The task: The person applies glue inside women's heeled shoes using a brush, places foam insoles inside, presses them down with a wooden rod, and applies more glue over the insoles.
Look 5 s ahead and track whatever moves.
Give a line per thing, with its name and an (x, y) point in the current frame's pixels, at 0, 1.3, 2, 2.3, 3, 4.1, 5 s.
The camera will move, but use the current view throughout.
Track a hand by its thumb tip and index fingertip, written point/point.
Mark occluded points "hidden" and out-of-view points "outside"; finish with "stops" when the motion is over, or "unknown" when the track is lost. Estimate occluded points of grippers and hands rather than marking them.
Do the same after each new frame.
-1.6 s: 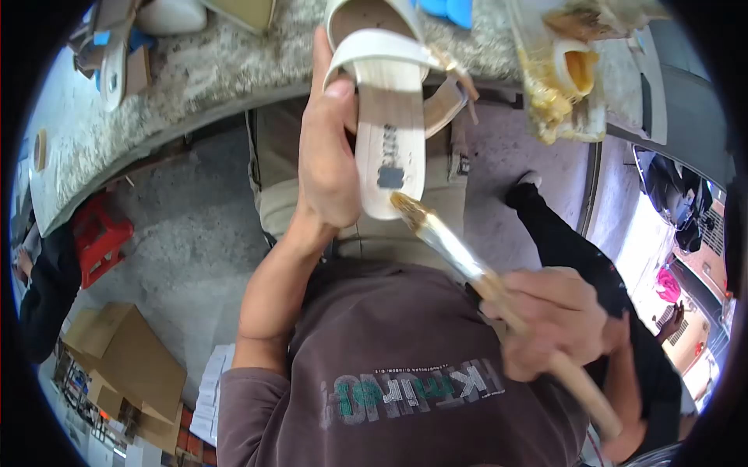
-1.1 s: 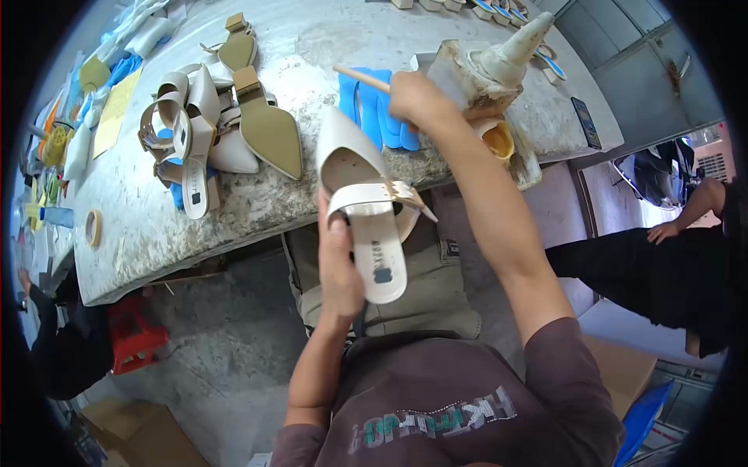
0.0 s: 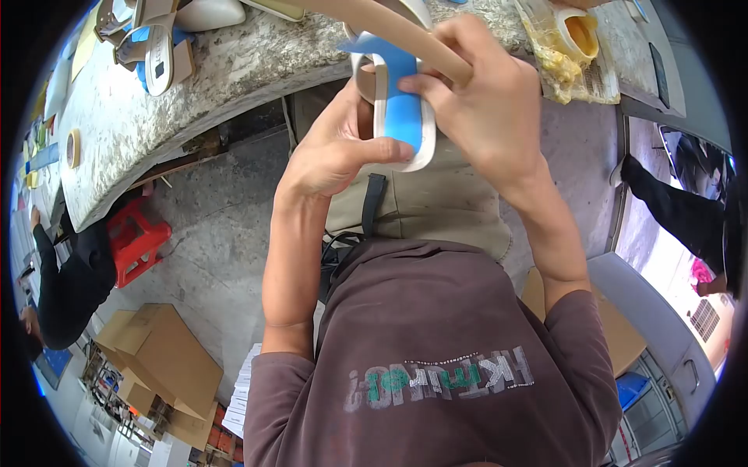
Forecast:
wooden-handled glue brush: (438, 56) (411, 67) (714, 146) (674, 118) (520, 103) (645, 233) (667, 70)
cream pointed heeled shoe: (397, 70) (386, 60) (362, 65) (381, 73) (421, 73) (484, 8) hidden
blue foam insole: (401, 93) (396, 90) (378, 85) (397, 94) (425, 99) (504, 47) hidden
left hand: (406, 149)/(412, 77) (422, 141)/(420, 83) (363, 42)/(417, 54) (379, 48)/(435, 56) (380, 46)/(413, 33) (638, 107)/(600, 29) (389, 110)/(351, 43)
right hand: (419, 74)/(435, 60) (435, 80)/(432, 69) unknown

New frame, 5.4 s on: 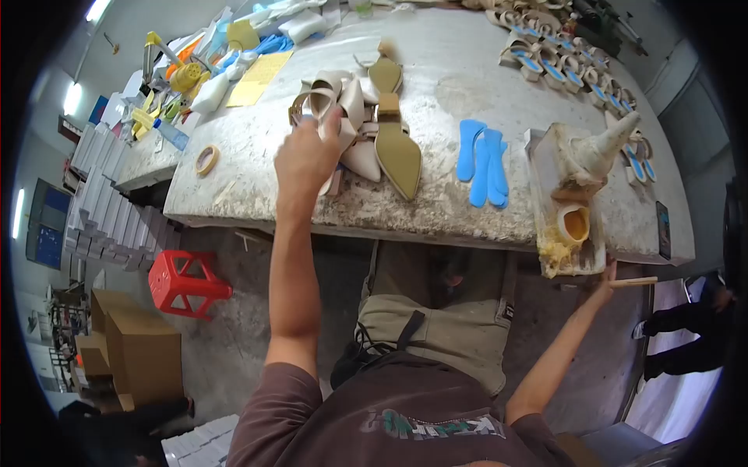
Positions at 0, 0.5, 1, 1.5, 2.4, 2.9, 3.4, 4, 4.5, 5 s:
wooden-handled glue brush: (608, 284) (647, 336) (639, 312) (613, 244) (647, 255) (636, 253) (633, 267) (691, 258) (549, 311) (511, 262)
cream pointed heeled shoe: (333, 134) (377, 136) (366, 161) (382, 131) (430, 252) (439, 259) (436, 258) (437, 255) (454, 258) (449, 266)
left hand: (339, 124)/(315, 131) (399, 165)/(382, 151) (396, 190)/(392, 188) (404, 151)/(374, 155) (428, 254)/(449, 258) (427, 251)/(456, 248) (416, 247)/(444, 247) (435, 256)/(444, 229) (440, 244)/(457, 238) (437, 241)/(450, 228)
right hand: (605, 265)/(612, 259) (653, 320)/(639, 311) (656, 310)/(640, 298) (601, 219)/(597, 213) (644, 239)/(632, 235) (668, 247)/(653, 241) (639, 247)/(629, 253) (723, 269)/(702, 261) (547, 319)/(548, 312) (488, 232)/(492, 244)

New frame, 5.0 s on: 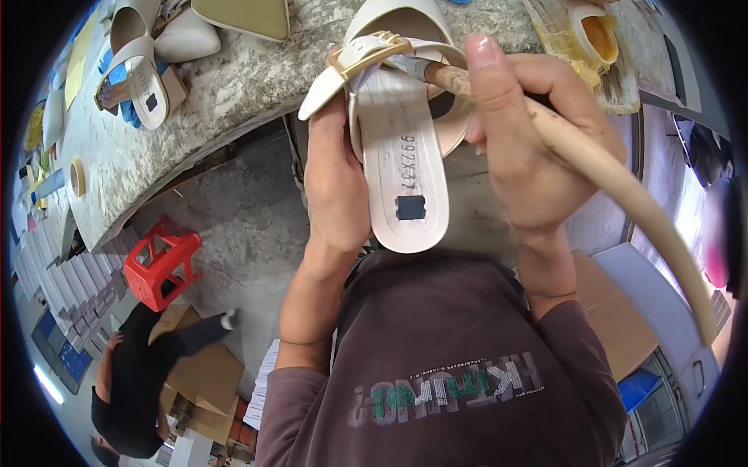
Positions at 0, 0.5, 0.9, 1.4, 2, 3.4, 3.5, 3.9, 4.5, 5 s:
wooden-handled glue brush: (549, 128) (516, 185) (507, 283) (543, 244) (535, 246) hidden hidden outside (431, 48) (444, 250)
cream pointed heeled shoe: (397, 117) (381, 114) (378, 107) (379, 115) (366, 100) (307, 102) (142, 144) (328, 126) (347, 103) (350, 110)
blue foam insole: hidden hidden hidden hidden outside outside outside outside (376, 113) (367, 131)
left hand: (348, 104)/(371, 62) (314, 101)/(356, 71) (313, 105)/(340, 87) (340, 98)/(377, 83) (315, 112)/(304, 59) (216, 174)/(260, 109) (124, 242)/(157, 148) (259, 162)/(329, 122) (300, 136)/(359, 113) (369, 199)/(378, 127)
right hand: (472, 53)/(486, 81) (537, 151)/(522, 153) (510, 292)/(521, 269) (495, 302)/(518, 245) (510, 287)/(531, 257) unknown

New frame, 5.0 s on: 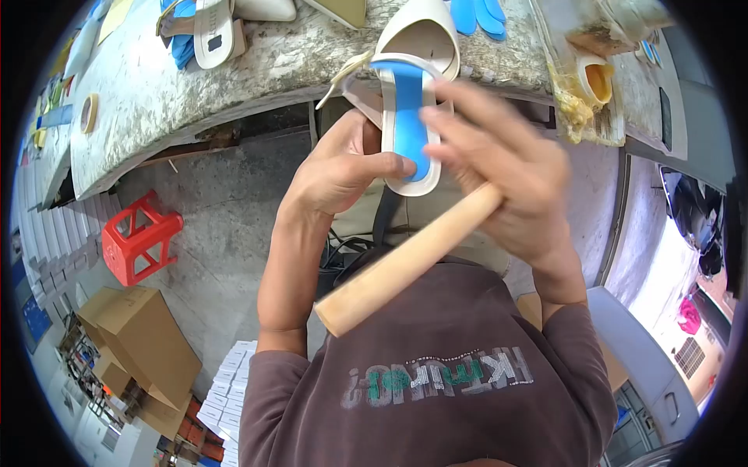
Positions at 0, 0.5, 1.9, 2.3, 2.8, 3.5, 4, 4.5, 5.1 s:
wooden-handled glue brush: (479, 204) (431, 121) (671, 193) (531, 126) (502, 153) (642, 263) (647, 44) hidden (702, 197)
cream pointed heeled shoe: (411, 93) (413, 93) (423, 96) (420, 102) (427, 102) hidden (636, 21) (647, 38) (647, 38)
cream pointed heeled shoe: (339, 9) (339, 9) (339, 9) (339, 9) (339, 9) (339, 9) (339, 9) outside outside
blue foam insole: (408, 120) (413, 112) (417, 121) (416, 122) (426, 126) (685, 113) (630, 22) (647, 39) (647, 39)
left hand: (414, 165)/(426, 115) (412, 165)/(421, 117) (385, 98)/(409, 90) (377, 87)/(401, 59) (371, 100)/(389, 89) unknown
right hand: (443, 140)/(437, 99) (428, 115)/(428, 95) (694, 210)/(681, 183) (491, 89)/(495, 88) (476, 87)/(478, 89) (640, 206)/(685, 177) (629, 38)/(637, 45) unknown

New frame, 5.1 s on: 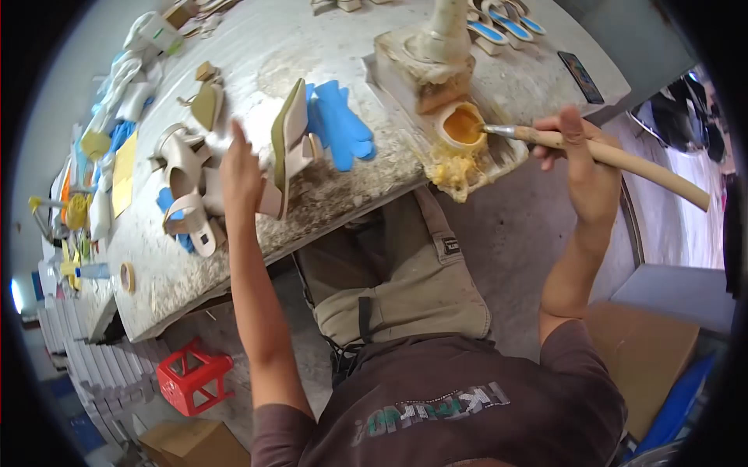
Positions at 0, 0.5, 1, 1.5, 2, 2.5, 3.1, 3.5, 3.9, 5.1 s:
wooden-handled glue brush: (584, 147) (579, 116) (580, 124) (466, 249) (358, 229) (353, 250) (349, 291) (310, 246) (349, 292) (358, 333)
cream pointed heeled shoe: (286, 146) (305, 142) (301, 221) (325, 239) (317, 244) (323, 246) (318, 248) (312, 245) (314, 241) (310, 247)
left hand: (251, 127)/(258, 142) (301, 177)/(280, 161) (268, 242)/(307, 228) (302, 241)/(320, 225) (298, 241)/(307, 223) (291, 247)/(297, 231) (298, 242)/(310, 228) (285, 239)/(304, 224) (287, 250)/(286, 227) (283, 248)/(294, 229)
right hand: (561, 105)/(538, 124) (564, 86)/(544, 98) (628, 108)/(593, 91) (481, 254)/(520, 234) (324, 209)/(334, 218) (354, 227)/(353, 232) (346, 311)/(351, 288) (319, 270)/(313, 235) (344, 304)/(338, 287) (362, 343)/(360, 326)

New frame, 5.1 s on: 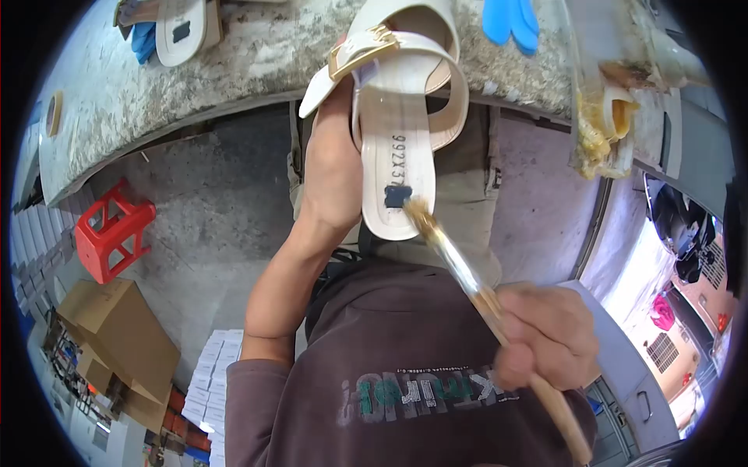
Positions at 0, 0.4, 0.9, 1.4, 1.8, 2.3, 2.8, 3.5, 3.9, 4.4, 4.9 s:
wooden-handled glue brush: (505, 330) (574, 131) outside (467, 102) (434, 282) (430, 168) (439, 134) (686, 222) (700, 274) (566, 240) (514, 307)
cream pointed heeled shoe: (395, 111) (366, 32) (404, 99) (399, 108) (398, 102) (403, 101) (411, 98) (402, 85) (404, 90) (439, 122) (419, 124)
blue foam insole: (496, 21) (496, 21) outside (395, 117) (405, 105) (404, 117) (400, 128) (359, 111) (357, 122) (416, 148) (414, 143)
left hand: (351, 92)/(372, 68) (291, 32)/(355, 14) (295, 107)/(404, 100) (396, 195)/(404, 140) (396, 202)/(389, 134) (402, 206)/(398, 131) (408, 209)/(393, 97) (314, 134)/(373, 92) (355, 90)/(406, 91) (399, 93)/(422, 72) (356, 106)/(372, 71)
right hand: (504, 346)/(524, 328) (585, 132)/(561, 68) outside (419, 124)/(447, 86) (436, 227)/(427, 173) (427, 162)/(424, 113) (445, 149)/(425, 99) (691, 196)/(678, 181) (707, 251)/(696, 237) (545, 152)/(559, 159) (529, 290)/(541, 284)

